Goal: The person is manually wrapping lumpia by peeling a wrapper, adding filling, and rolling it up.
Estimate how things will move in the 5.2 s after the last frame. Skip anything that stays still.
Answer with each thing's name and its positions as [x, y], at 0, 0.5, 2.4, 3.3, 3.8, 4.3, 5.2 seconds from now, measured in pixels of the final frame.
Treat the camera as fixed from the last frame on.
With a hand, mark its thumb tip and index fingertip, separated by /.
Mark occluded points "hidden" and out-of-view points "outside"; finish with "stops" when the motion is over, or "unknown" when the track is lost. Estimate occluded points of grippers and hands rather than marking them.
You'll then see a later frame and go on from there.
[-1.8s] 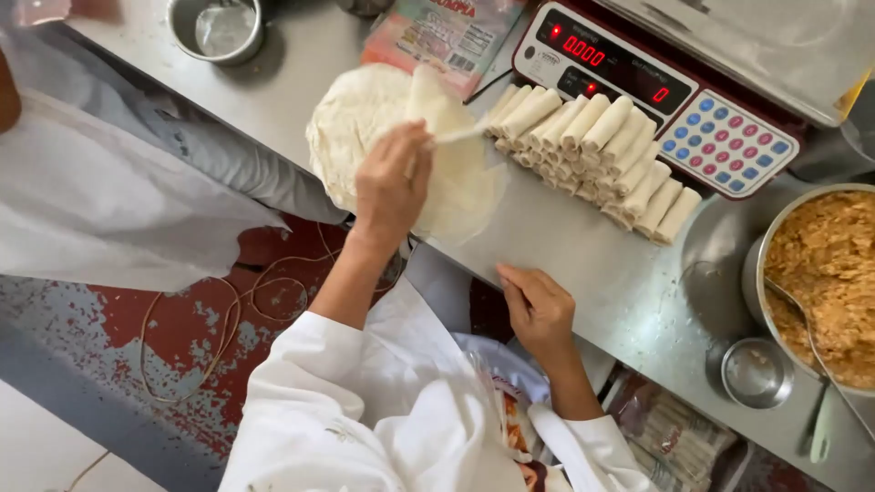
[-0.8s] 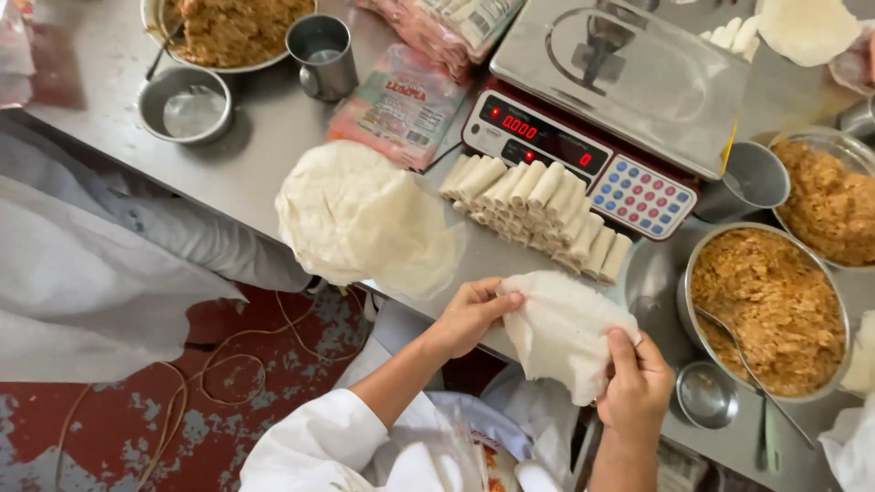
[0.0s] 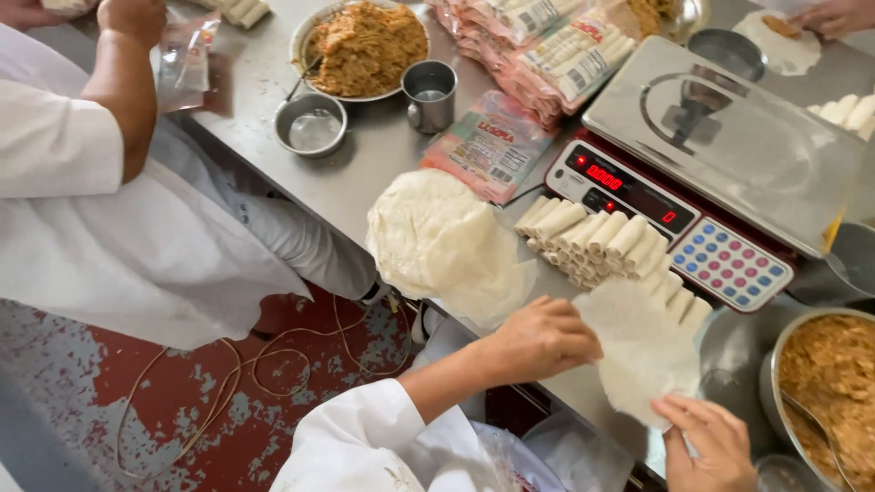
thin lumpia wrapper: [638, 348] [614, 355] [661, 424] [630, 367] [609, 357] [613, 360] [618, 381]
left hand: [598, 359]/[595, 355] [580, 362]/[577, 356] [633, 411]/[640, 396] [594, 370]/[605, 366] [582, 455]/[655, 416] [620, 413]/[634, 372] [580, 383]/[583, 375]
right hand: [673, 413]/[657, 398] [640, 413]/[646, 405] unknown

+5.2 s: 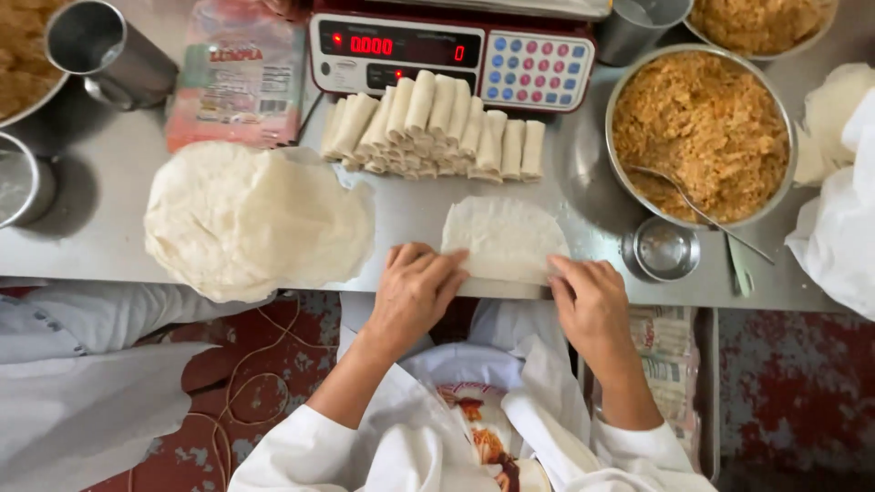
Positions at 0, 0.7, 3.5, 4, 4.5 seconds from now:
thin lumpia wrapper: [505, 242] [487, 231] [504, 229] [510, 235] [510, 238]
metal fork: [694, 209] [694, 209] [679, 173] [747, 133] [687, 195]
left hand: [464, 275]/[462, 266] [510, 338]/[544, 282] unknown
right hand: [556, 278]/[544, 262] [515, 227]/[526, 198] [719, 213]/[700, 194] [762, 182]/[751, 153] [714, 228]/[702, 208]

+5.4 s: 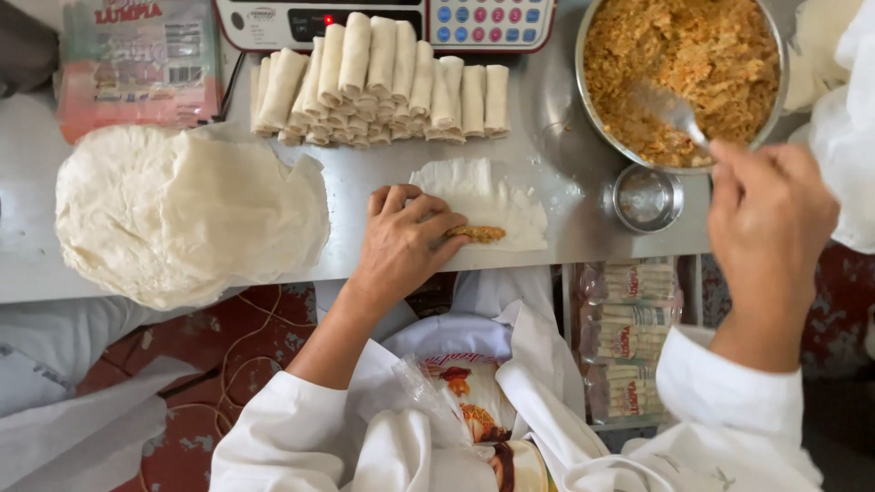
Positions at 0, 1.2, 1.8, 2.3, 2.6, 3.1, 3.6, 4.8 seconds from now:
left hand: [470, 234]/[462, 219] [433, 236]/[402, 190] [482, 260]/[487, 223] [484, 256]/[480, 236] [480, 225]/[479, 216] [457, 229]/[479, 199] [460, 189]/[470, 176] [290, 193]/[288, 194]
right hand: [713, 168]/[706, 151] [536, 241]/[561, 209] [489, 261]/[496, 243] [497, 236]/[502, 233] [482, 237]/[492, 230] [490, 203]/[487, 199] [498, 184]/[494, 177] [462, 222]/[464, 199]

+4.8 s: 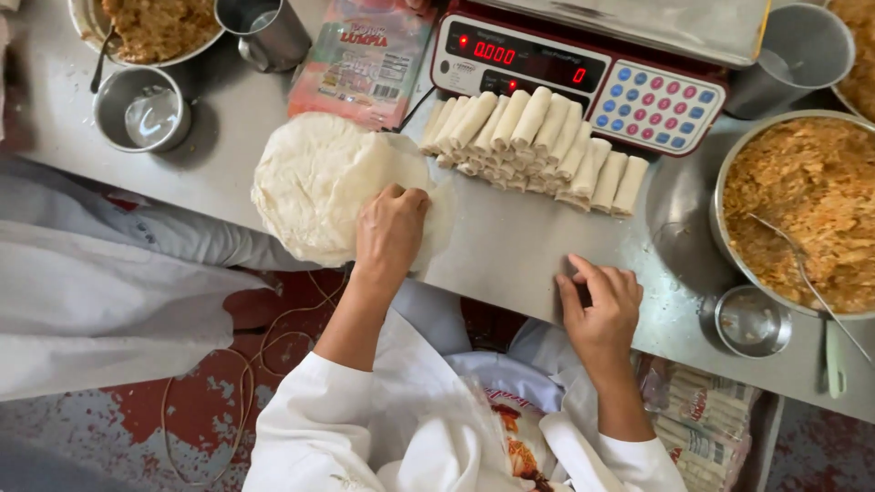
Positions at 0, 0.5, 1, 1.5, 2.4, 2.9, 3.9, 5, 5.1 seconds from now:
thin lumpia wrapper: [390, 184] [405, 196] [558, 285] [577, 285] [654, 240] [581, 272] stops
metal fork: [809, 282] [809, 282] [809, 282] [809, 282] [809, 282] [809, 282] [867, 244] [723, 314] [793, 276]
left hand: [424, 202]/[421, 201] [405, 200]/[409, 190] [516, 245]/[542, 224] [545, 304]/[554, 274] [596, 230]/[593, 235] [581, 340]/[600, 309] [572, 371]/[628, 324] [573, 297]/[571, 284] [570, 292]/[569, 283]
right hand: [562, 276]/[572, 257] [561, 280]/[566, 268] [576, 293]/[582, 259] [583, 322]/[600, 293] [690, 270]/[682, 268] [721, 327]/[745, 308] outside/[873, 267] [743, 330]/[725, 313] [814, 313]/[803, 289]

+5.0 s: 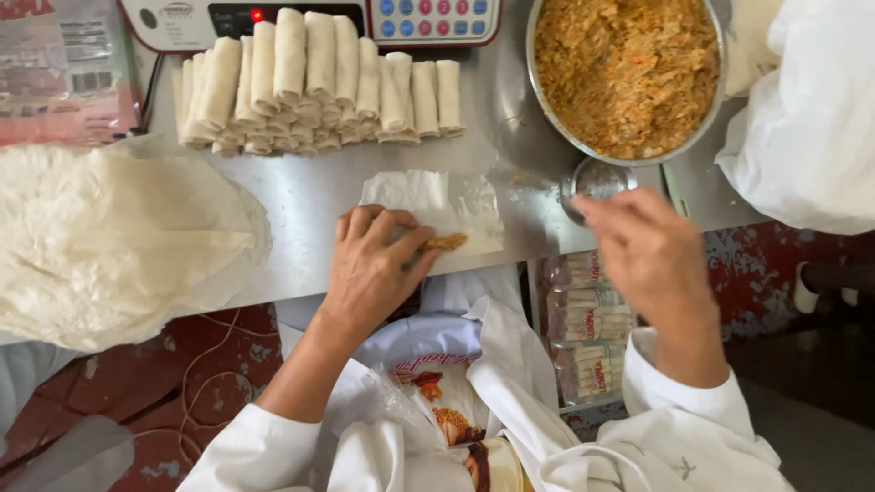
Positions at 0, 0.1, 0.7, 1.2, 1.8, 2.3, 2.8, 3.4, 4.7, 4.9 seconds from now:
metal fork: [574, 205] [619, 143] [542, 242] [633, 121] [633, 146] stops
left hand: [438, 246]/[431, 234] [433, 244]/[428, 235] [443, 257]/[431, 209] [430, 254]/[425, 218] [375, 238]/[364, 230] [392, 259]/[354, 217] [472, 290]/[440, 224] [433, 271]/[435, 223] [408, 221]/[417, 199] [406, 209]/[414, 195]
right hand: [596, 212]/[576, 203] [645, 172]/[630, 153] [569, 250]/[554, 230] [661, 138]/[645, 120] [482, 232]/[498, 225] [475, 258]/[506, 215] [555, 214]/[590, 154] [449, 243]/[450, 233] [433, 204]/[434, 201] [438, 208]/[438, 196]

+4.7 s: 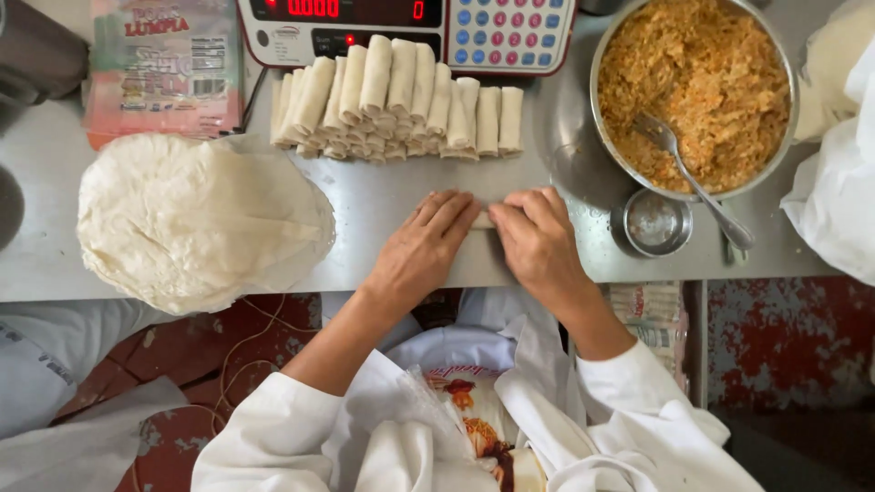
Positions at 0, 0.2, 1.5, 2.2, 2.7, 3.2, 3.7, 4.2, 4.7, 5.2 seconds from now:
thin lumpia wrapper: [483, 219] [484, 215] [330, 88] [324, 82] stops
thin lumpia wrapper: hidden hidden hidden [215, 220] [450, 254] [484, 239] [483, 231] [473, 225] [482, 229] [484, 228]
metal fork: [692, 182] [692, 182] [692, 182] [692, 182] [692, 182] [692, 182] [692, 182] [692, 182] [775, 105] [691, 171]
left hand: [463, 230]/[474, 210] [463, 218]/[472, 206] [335, 117]/[313, 96] [196, 202]/[198, 198] [444, 258]/[439, 219] [435, 271]/[441, 278] [499, 323]/[537, 258] [496, 331]/[535, 266] [505, 331]/[548, 276] [506, 326]/[547, 274]
right hand: [489, 216]/[490, 213] [494, 220]/[494, 209] [463, 236]/[475, 201] [456, 241]/[457, 229] [476, 244]/[468, 212] [542, 266]/[524, 259] [620, 244]/[624, 220] [518, 213]/[518, 184] [794, 151]/[780, 118] [720, 210]/[698, 181]

